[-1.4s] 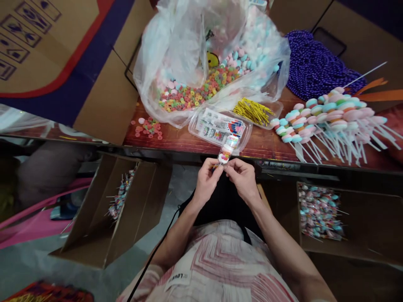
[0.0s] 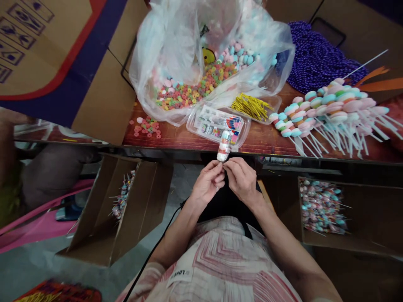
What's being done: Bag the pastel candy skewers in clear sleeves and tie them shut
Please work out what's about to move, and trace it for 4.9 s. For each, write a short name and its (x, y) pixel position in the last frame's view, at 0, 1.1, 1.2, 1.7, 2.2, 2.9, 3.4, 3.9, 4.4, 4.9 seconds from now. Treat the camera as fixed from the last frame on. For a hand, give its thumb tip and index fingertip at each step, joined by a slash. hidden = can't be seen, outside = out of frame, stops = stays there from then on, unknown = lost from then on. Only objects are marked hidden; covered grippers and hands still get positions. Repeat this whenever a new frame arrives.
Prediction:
sleeved pastel candy skewer: (224, 147) (296, 167) (339, 182) hidden hidden hidden hidden hidden hidden hidden
gold twist tie: (223, 164) (283, 184) (319, 191) hidden hidden hidden hidden hidden hidden hidden
clear printed sleeve: hidden hidden hidden (225, 130) (220, 151) (227, 162) (236, 162) (227, 154) (220, 151) (215, 152)
pastel candy skewer: hidden hidden hidden hidden hidden hidden hidden (284, 129) (289, 129) (250, 160)
left hand: (225, 165)/(221, 166) (245, 151)/(245, 148) (234, 140)/(231, 133) (228, 131)/(225, 132) (226, 157)/(224, 163) (225, 156)/(221, 159) (232, 157)/(228, 161) (219, 145)/(217, 151) (209, 146)/(211, 151) (207, 144)/(207, 151)
right hand: (227, 167)/(221, 168) (288, 186)/(282, 187) (317, 190)/(312, 196) (289, 170)/(288, 169) (239, 150)/(239, 155) (246, 161)/(250, 176) (254, 160)/(256, 177) (308, 132)/(313, 129) (300, 148)/(297, 148) (271, 170)/(268, 173)

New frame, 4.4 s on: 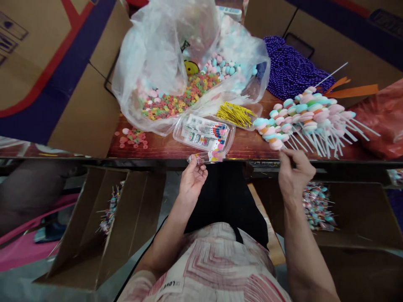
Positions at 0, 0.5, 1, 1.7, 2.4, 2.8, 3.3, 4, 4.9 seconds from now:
clear printed sleeve: (206, 158) (201, 159) (200, 163) (198, 164) (198, 165) (197, 167) (192, 166) (189, 161) (191, 162)
pastel candy skewer: (269, 135) (235, 166) (220, 170) (215, 172) (214, 175) (213, 176) (208, 174) (203, 174) (201, 170)
left hand: (195, 154)/(197, 159) (192, 153)/(193, 159) (193, 157)/(194, 161) (191, 157)/(194, 160) (200, 162)/(202, 165) (200, 162)/(203, 166) (198, 166)/(200, 166) (198, 165)/(202, 166) (206, 171)/(211, 172)
right hand: (280, 152)/(277, 152) (254, 175)/(252, 178) (239, 180)/(237, 182) (233, 181)/(231, 184) (232, 185)/(228, 189) (231, 185)/(227, 188) (225, 186)/(221, 188) (215, 187)/(213, 192) (213, 184)/(208, 185)

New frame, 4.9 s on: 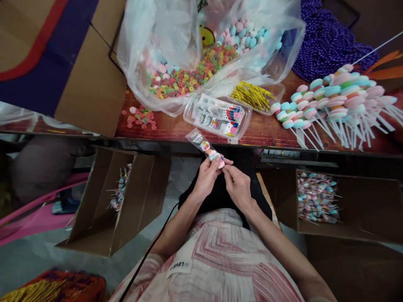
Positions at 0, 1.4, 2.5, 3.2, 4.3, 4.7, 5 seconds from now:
clear printed sleeve: (203, 146) (196, 148) (199, 145) (199, 145) (198, 142) (198, 149) (191, 150)
pastel candy skewer: (213, 155) (207, 157) (208, 154) (204, 149) (199, 145) (199, 149) (191, 150)
left hand: (220, 156)/(223, 158) (204, 147)/(207, 149) (212, 151)/(214, 153) (211, 152)/(217, 154) unknown
right hand: (225, 170)/(219, 171) (219, 170)/(214, 164) (211, 168)/(217, 166) (214, 160)/(219, 167) (209, 171)/(208, 179) (206, 170)/(206, 179) (205, 174)/(206, 182)

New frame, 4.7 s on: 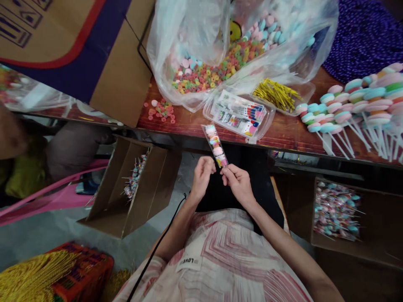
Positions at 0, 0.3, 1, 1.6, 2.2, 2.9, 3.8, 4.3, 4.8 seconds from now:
clear printed sleeve: (215, 147) (208, 147) (201, 137) (222, 123) (229, 121) (245, 133) (245, 138) (240, 133) (238, 152)
pastel candy skewer: (216, 147) (208, 147) (201, 137) (222, 123) (229, 121) (245, 133) (245, 138) (240, 134) (238, 153)
gold twist tie: hidden hidden hidden hidden (293, 88) (230, 146) (237, 158) (238, 153) (234, 164)
left hand: (214, 161)/(215, 165) (216, 154)/(220, 155) (218, 153)/(222, 146) (223, 137)/(226, 140) (228, 136)/(224, 141) (235, 148)/(232, 153) (239, 155)/(236, 154) (239, 152)/(238, 152) (234, 157)/(237, 168)
right hand: (221, 168)/(220, 177) (220, 172)/(220, 181) (222, 150)/(220, 165) (288, 97)/(283, 99) (294, 92)/(287, 94) (237, 150)/(239, 155) (242, 156)/(239, 159) (240, 157)/(233, 160) (244, 164)/(239, 170)

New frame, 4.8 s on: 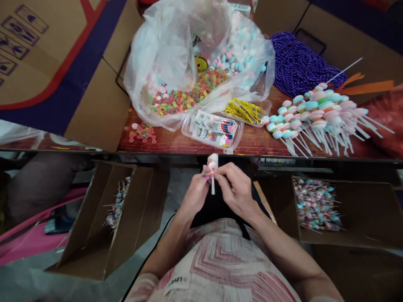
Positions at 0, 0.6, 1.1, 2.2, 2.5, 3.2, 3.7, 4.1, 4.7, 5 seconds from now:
clear printed sleeve: (213, 164) (310, 174) hidden hidden hidden hidden hidden hidden hidden hidden
pastel candy skewer: (213, 164) (310, 174) hidden hidden hidden hidden hidden hidden hidden hidden
gold twist tie: (211, 174) (299, 189) hidden hidden hidden hidden hidden hidden hidden hidden
clear printed sleeve: hidden hidden (219, 135) (214, 137) (215, 138) (223, 158) (230, 165) (221, 156) (213, 153) (214, 153)
pastel candy skewer: hidden hidden hidden hidden hidden (279, 130) (279, 130) (279, 130) (280, 141) (255, 160)
left hand: (210, 169)/(216, 178) (232, 147)/(228, 146) (217, 132)/(215, 134) (215, 128)/(214, 130) (216, 127)/(214, 130) (223, 153)/(222, 161) (225, 158)/(221, 164) (215, 149)/(213, 156) (207, 147)/(209, 153) (207, 147)/(210, 153)
right hand: (219, 174)/(215, 180) (294, 189)/(293, 192) (278, 172)/(278, 171) (221, 124)/(224, 134) (225, 121)/(223, 126) (239, 156)/(241, 169) (246, 160)/(247, 177) (283, 144)/(281, 144) (295, 159)/(291, 162) (276, 171)/(273, 176)

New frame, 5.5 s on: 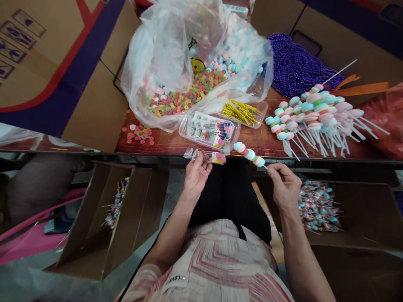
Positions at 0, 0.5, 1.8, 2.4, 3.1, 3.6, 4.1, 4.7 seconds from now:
pastel candy skewer: (249, 154) (241, 163) (226, 167) (219, 166) (212, 164) (210, 166) (207, 163) (201, 162)
left hand: (202, 150)/(202, 154) (204, 150)/(203, 156) (206, 155)/(207, 158) (213, 158)/(213, 159) (212, 159)/(214, 160) (207, 157)/(211, 162) (212, 162)/(217, 165) (218, 170)/(224, 170)
right hand: (269, 169)/(267, 172) (266, 172)/(264, 176) (251, 176)/(250, 181) (241, 179)/(239, 185) (229, 177)/(229, 183) (231, 178)/(227, 183) (223, 179)/(219, 181) (218, 182)/(220, 192)

